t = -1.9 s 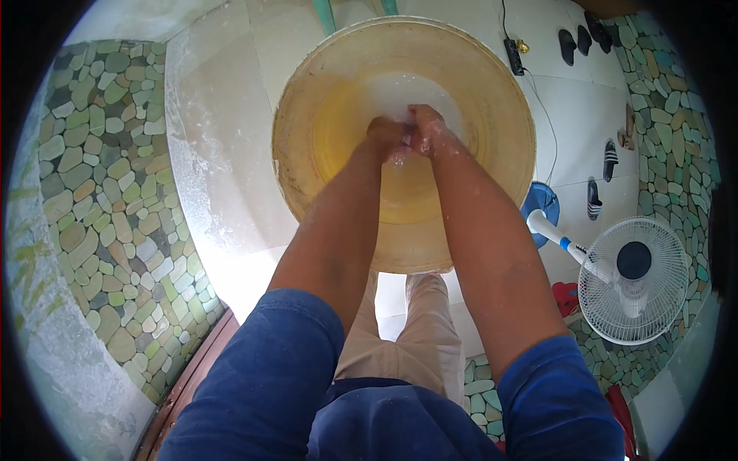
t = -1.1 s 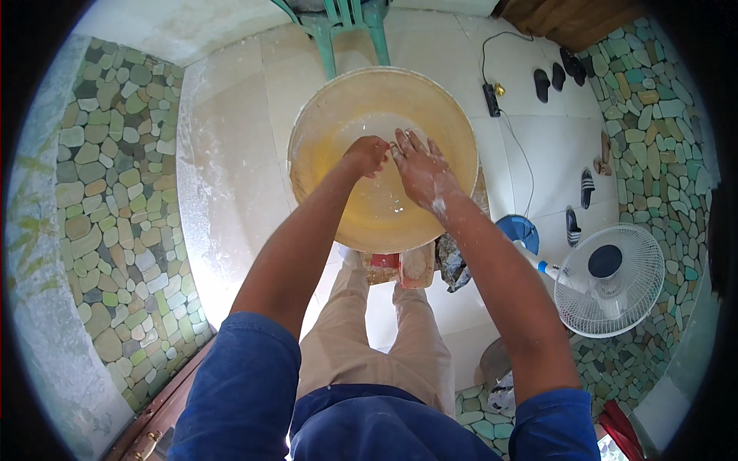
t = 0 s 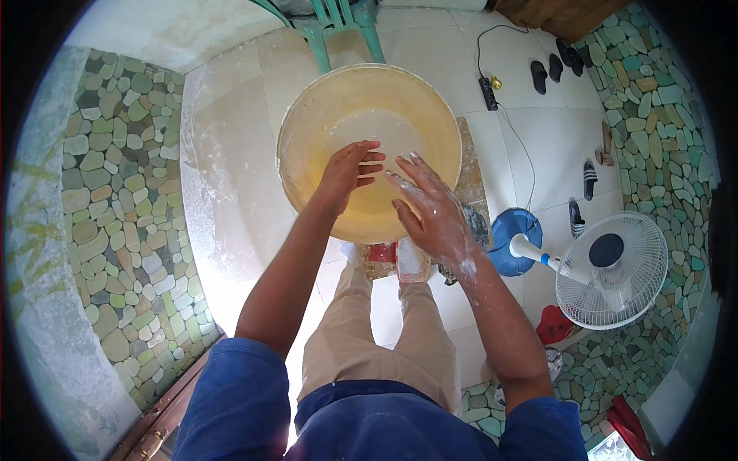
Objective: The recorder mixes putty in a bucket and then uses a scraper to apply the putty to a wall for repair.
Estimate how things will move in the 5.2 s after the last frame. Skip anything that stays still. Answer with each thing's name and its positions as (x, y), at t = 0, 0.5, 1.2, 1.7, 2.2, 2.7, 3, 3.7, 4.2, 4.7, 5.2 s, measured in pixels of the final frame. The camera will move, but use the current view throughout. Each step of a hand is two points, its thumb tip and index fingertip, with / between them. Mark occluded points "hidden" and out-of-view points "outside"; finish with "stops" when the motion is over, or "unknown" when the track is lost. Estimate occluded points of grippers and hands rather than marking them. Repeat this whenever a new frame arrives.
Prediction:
red rectangular putty tub: (413, 260) (413, 260) (411, 254) (410, 258) (376, 290) (332, 304) (306, 320) (283, 341) stops
red plastic scraper: (382, 252) (382, 252) (382, 252) (382, 252) (382, 252) (382, 252) (382, 252) (378, 245) (378, 245) (378, 247) (377, 300)
left hand: (365, 143)/(380, 148) (365, 213)/(383, 234) (392, 260)/(389, 251) (390, 261)/(390, 258) (343, 267)/(372, 265) (322, 286)/(342, 282) (292, 305)/(319, 301) (271, 328)/(302, 324) (269, 334)/(301, 329) (270, 337)/(301, 329) (264, 334)/(296, 326)
right hand: (398, 205)/(390, 177) (465, 237)/(457, 231) (424, 264)/(428, 255) (426, 265)/(429, 263) (398, 295)/(402, 287) (387, 270)/(393, 268) (390, 253)/(403, 256) (382, 247)/(406, 252) (380, 247)/(406, 253) (381, 246)/(395, 250) (424, 283)/(428, 269)

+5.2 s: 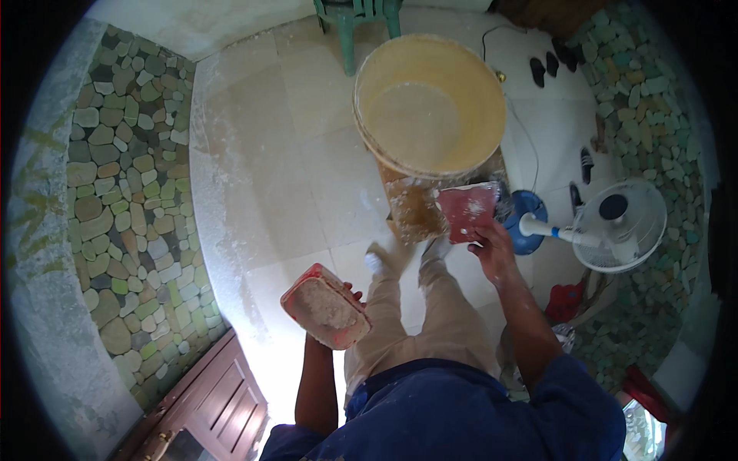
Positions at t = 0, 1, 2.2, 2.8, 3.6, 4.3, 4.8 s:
red rectangular putty tub: (326, 307) (329, 314) (283, 319) (297, 306) (414, 283) (473, 282) (472, 278)
red plastic scraper: (467, 210) (418, 117) (444, 153) (447, 161) (578, 255) (530, 436) (527, 430)
left hand: (307, 296)/(343, 285) (309, 310)/(338, 288) (248, 318)/(287, 294) (260, 303)/(315, 285) (357, 272)/(421, 240) (408, 274)/(479, 231) unknown
right hand: (477, 224)/(477, 213) (426, 113)/(430, 114) (461, 146)/(455, 134) (442, 153)/(446, 145) (565, 195)/(555, 175) (519, 323)/(516, 292) (517, 316)/(516, 297)

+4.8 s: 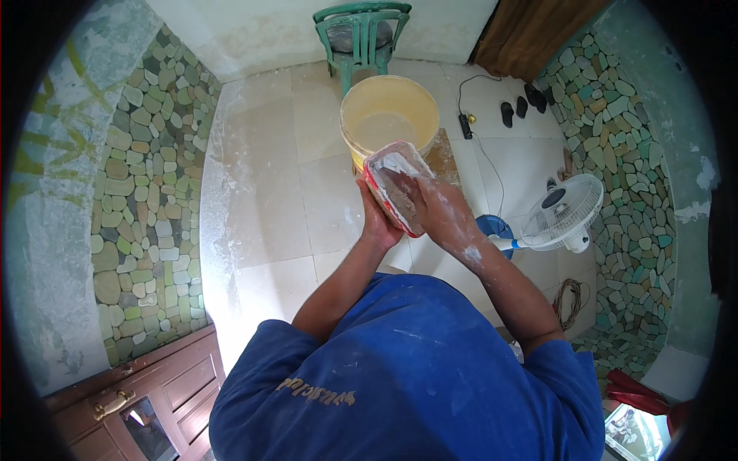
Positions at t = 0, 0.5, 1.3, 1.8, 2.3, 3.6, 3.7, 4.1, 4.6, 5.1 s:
red rectangular putty tub: (399, 194) (399, 194) (395, 193) (395, 192) (390, 191) (398, 183) (398, 184) (404, 191) (415, 200) (413, 200)
red plastic scraper: (404, 188) (410, 177) (402, 192) (410, 170) (397, 192) (398, 202) (397, 204) (406, 224) (451, 189) (463, 181)
right hand: (419, 193)/(418, 185) (418, 182)/(412, 171) (414, 199)/(412, 193) (427, 185)/(424, 175) (409, 204)/(403, 191) (409, 218)/(403, 199) (408, 224)/(401, 204) (423, 240)/(412, 220) (469, 187)/(463, 177) (479, 184)/(474, 176)

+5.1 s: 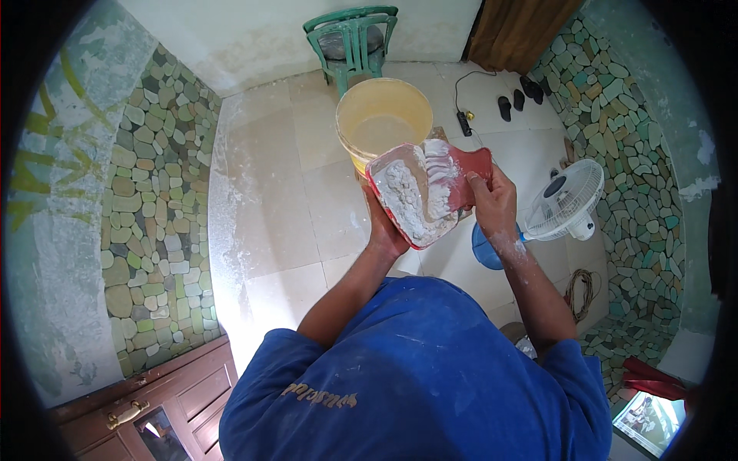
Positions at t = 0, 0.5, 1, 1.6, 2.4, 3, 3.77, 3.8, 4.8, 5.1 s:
red rectangular putty tub: (409, 196) (398, 196) (361, 190) (325, 215) (320, 213) (335, 189) (333, 147) (333, 147) (329, 190) (329, 190)
red plastic scraper: (455, 173) (452, 152) (409, 127) (387, 132) (376, 148) (373, 117) (330, 106) (333, 104) (384, 150) (385, 149)
left hand: (366, 179)/(412, 164) (354, 178)/(403, 165) (323, 174)/(368, 160) (306, 209)/(327, 198) (304, 209)/(327, 193) (310, 193)/(331, 180) (300, 140)/(331, 117) (301, 140)/(332, 118) (318, 183)/(334, 170) (318, 183)/(334, 170)
right hand: (471, 174)/(466, 166) (468, 158)/(466, 149) (431, 131)/(431, 119) (390, 129)/(388, 123) (379, 146)/(376, 141) (376, 113)/(372, 109) (339, 105)/(336, 99) (343, 102)/(340, 96) (384, 149)/(381, 144) (383, 149)/(381, 146)

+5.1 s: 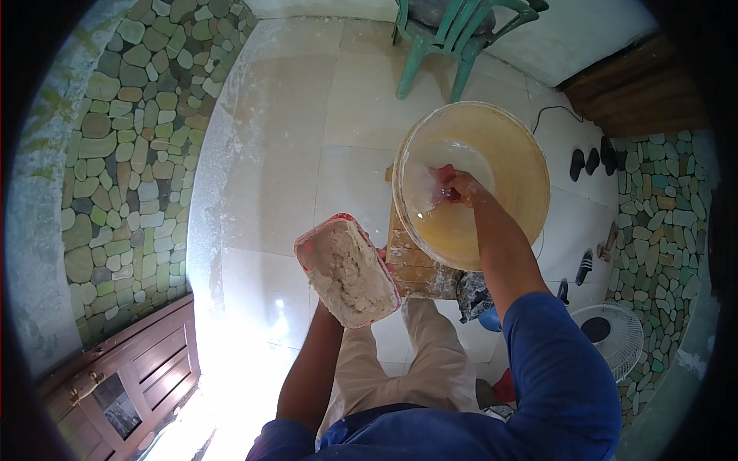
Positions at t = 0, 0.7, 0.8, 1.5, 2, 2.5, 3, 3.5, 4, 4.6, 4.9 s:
red rectangular putty tub: (346, 271) (364, 242) (369, 234) (356, 250) (333, 305) (316, 337) (319, 333) (314, 363) (325, 375) (324, 376) (331, 380)
red plastic scraper: (442, 184) (455, 164) (455, 165) (353, 267) (313, 375) (328, 414) (285, 411) (305, 425) (361, 440) (395, 432) (350, 458)
left hand: (332, 252)/(364, 236) (323, 239)/(366, 217) (325, 231)/(368, 208) (290, 241)/(354, 201) (257, 287)/(335, 251) (248, 316)/(308, 286) (242, 330)/(318, 292) (229, 357)/(297, 302) (227, 362)/(301, 309) (231, 367)/(309, 313) unknown
right hand: (440, 184)/(438, 175) (466, 163)/(461, 150) (467, 163)/(461, 148) (396, 298)/(394, 256) (340, 409)/(342, 379) (350, 434)/(356, 421) (325, 432)/(312, 411) (344, 452)/(347, 436) outside/(381, 434) (388, 448)/(398, 425) outside/(350, 451)

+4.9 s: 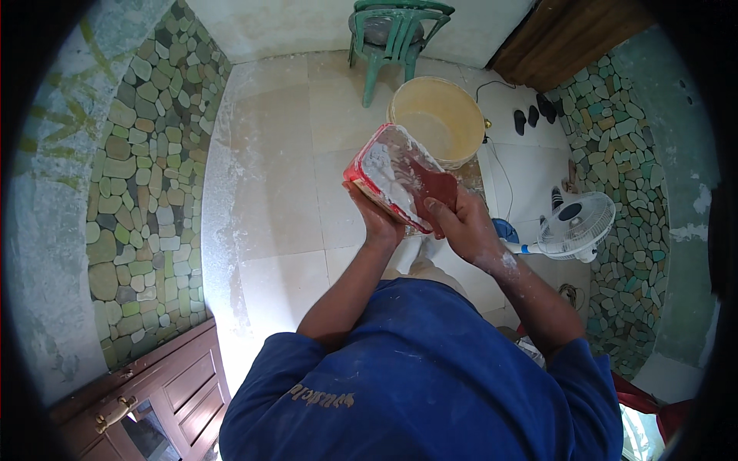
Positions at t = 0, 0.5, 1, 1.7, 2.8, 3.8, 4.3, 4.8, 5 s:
red rectangular putty tub: (398, 180) (406, 183) (398, 181) (399, 184) (441, 224) (509, 286) (521, 306) (525, 313) (523, 314)
red plastic scraper: (429, 188) (418, 173) (401, 181) (409, 187) (496, 244) (534, 317) (536, 334) (555, 319) (538, 325)
right hand: (434, 201)/(427, 192) (428, 185)/(428, 176) (425, 195)/(427, 188) (423, 199)/(416, 184) (506, 261)/(502, 249) (542, 330)/(539, 321) (540, 347)/(538, 337) (556, 334)/(554, 325) (543, 334)/(540, 324)

